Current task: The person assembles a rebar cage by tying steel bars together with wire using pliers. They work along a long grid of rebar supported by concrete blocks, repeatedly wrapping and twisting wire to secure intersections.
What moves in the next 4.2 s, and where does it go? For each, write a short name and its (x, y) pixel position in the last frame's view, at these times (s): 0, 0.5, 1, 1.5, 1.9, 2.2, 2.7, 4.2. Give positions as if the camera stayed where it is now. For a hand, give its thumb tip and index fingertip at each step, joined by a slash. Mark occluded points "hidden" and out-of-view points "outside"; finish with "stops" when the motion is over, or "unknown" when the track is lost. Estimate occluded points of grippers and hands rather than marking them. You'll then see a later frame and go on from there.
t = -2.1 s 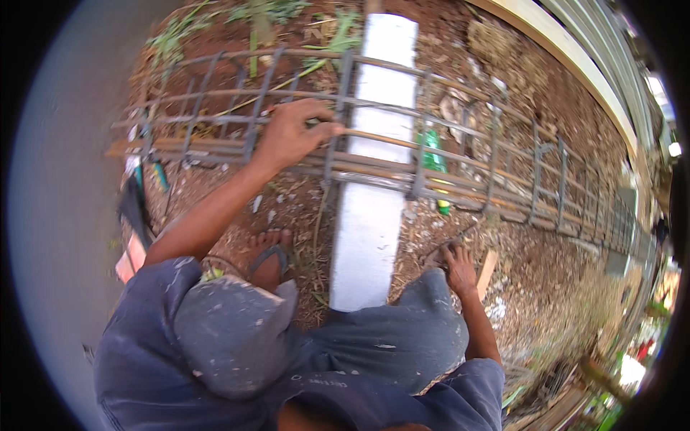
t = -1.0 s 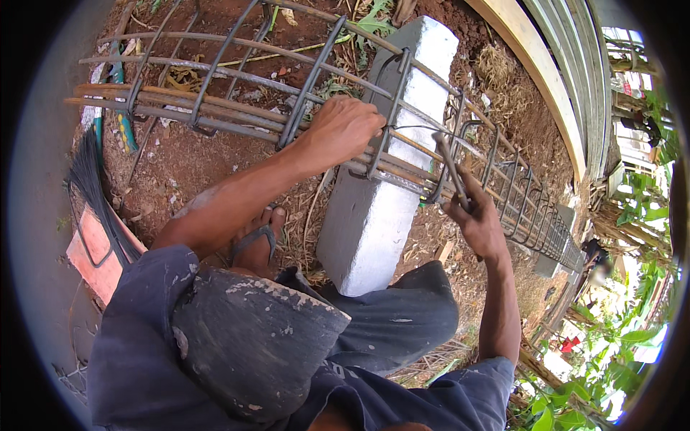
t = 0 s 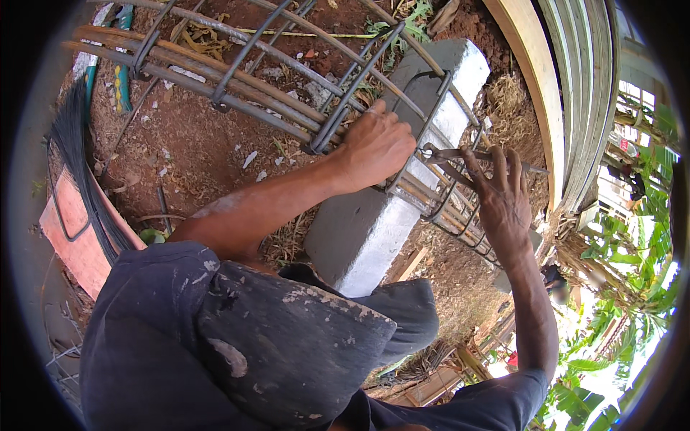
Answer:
steel pincer pliers: (474, 164) (477, 166) (463, 175) (439, 211) (469, 185) (457, 205) (465, 202) (474, 177)
left hand: (392, 148)/(396, 148) (398, 147)/(395, 150) (474, 193)/(480, 164) (454, 240)/(449, 224) (476, 221)/(477, 200) (453, 246)/(508, 226) (484, 224)/(514, 183) (491, 202)/(522, 183)
right hand: (496, 186)/(467, 149) (490, 175)/(468, 145) (487, 203)/(488, 209) (435, 262)/(428, 271) (491, 228)/(512, 202) (480, 243)/(473, 252) (502, 215)/(494, 222) (512, 202)/(526, 208)

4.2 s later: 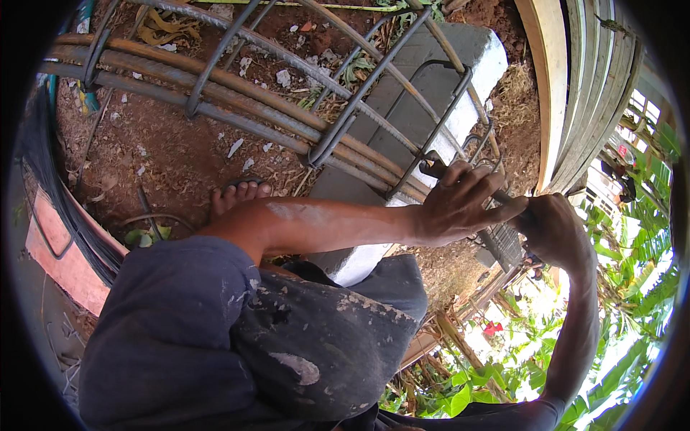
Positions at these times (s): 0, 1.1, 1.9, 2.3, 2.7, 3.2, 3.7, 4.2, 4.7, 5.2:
steel pincer pliers: (480, 190) (479, 189) (462, 225) (449, 228) (469, 209) (484, 183) (468, 208) (371, 235) (374, 243) (380, 245)
left hand: (490, 209)/(529, 209) (490, 203)/(503, 175) (477, 227)/(477, 215) (462, 236)/(464, 228) (478, 223)/(492, 217) (484, 195)/(504, 164) (466, 229)/(473, 215) (347, 260)/(361, 255) (380, 227)/(399, 210) (413, 85)/(402, 80)
right hand: (512, 217)/(524, 223) (509, 218)/(501, 214) (488, 263)/(460, 255) (449, 273)/(444, 265) (482, 257)/(482, 259) (503, 206)/(529, 178) (484, 244)/(491, 232) (364, 266)/(400, 224) (398, 246)/(399, 233) (431, 162)/(420, 155)

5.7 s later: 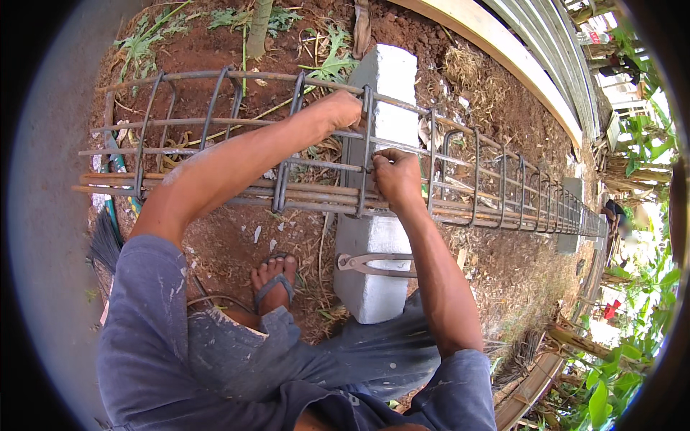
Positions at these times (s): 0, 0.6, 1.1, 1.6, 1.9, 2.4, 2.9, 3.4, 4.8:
thin dark tie wire: (372, 154) (369, 141) (373, 145) (371, 132) (368, 128) (367, 133) (366, 133) (356, 130) (359, 125)
left hand: (364, 119)/(372, 123) (369, 113)/(359, 90) (372, 117)/(371, 110) (389, 96)/(387, 102) (380, 90)/(382, 99) (369, 110)/(369, 119) (370, 110)/(368, 119) (341, 151)/(345, 138) (362, 111)/(351, 112)
right hand: (378, 159)/(373, 161) (374, 148)/(373, 153) (379, 153)/(377, 156) (373, 141)/(367, 143) (367, 140)/(363, 146) (372, 131)/(370, 146) (369, 134)/(366, 145) (355, 132)/(374, 136) (360, 127)/(370, 135)

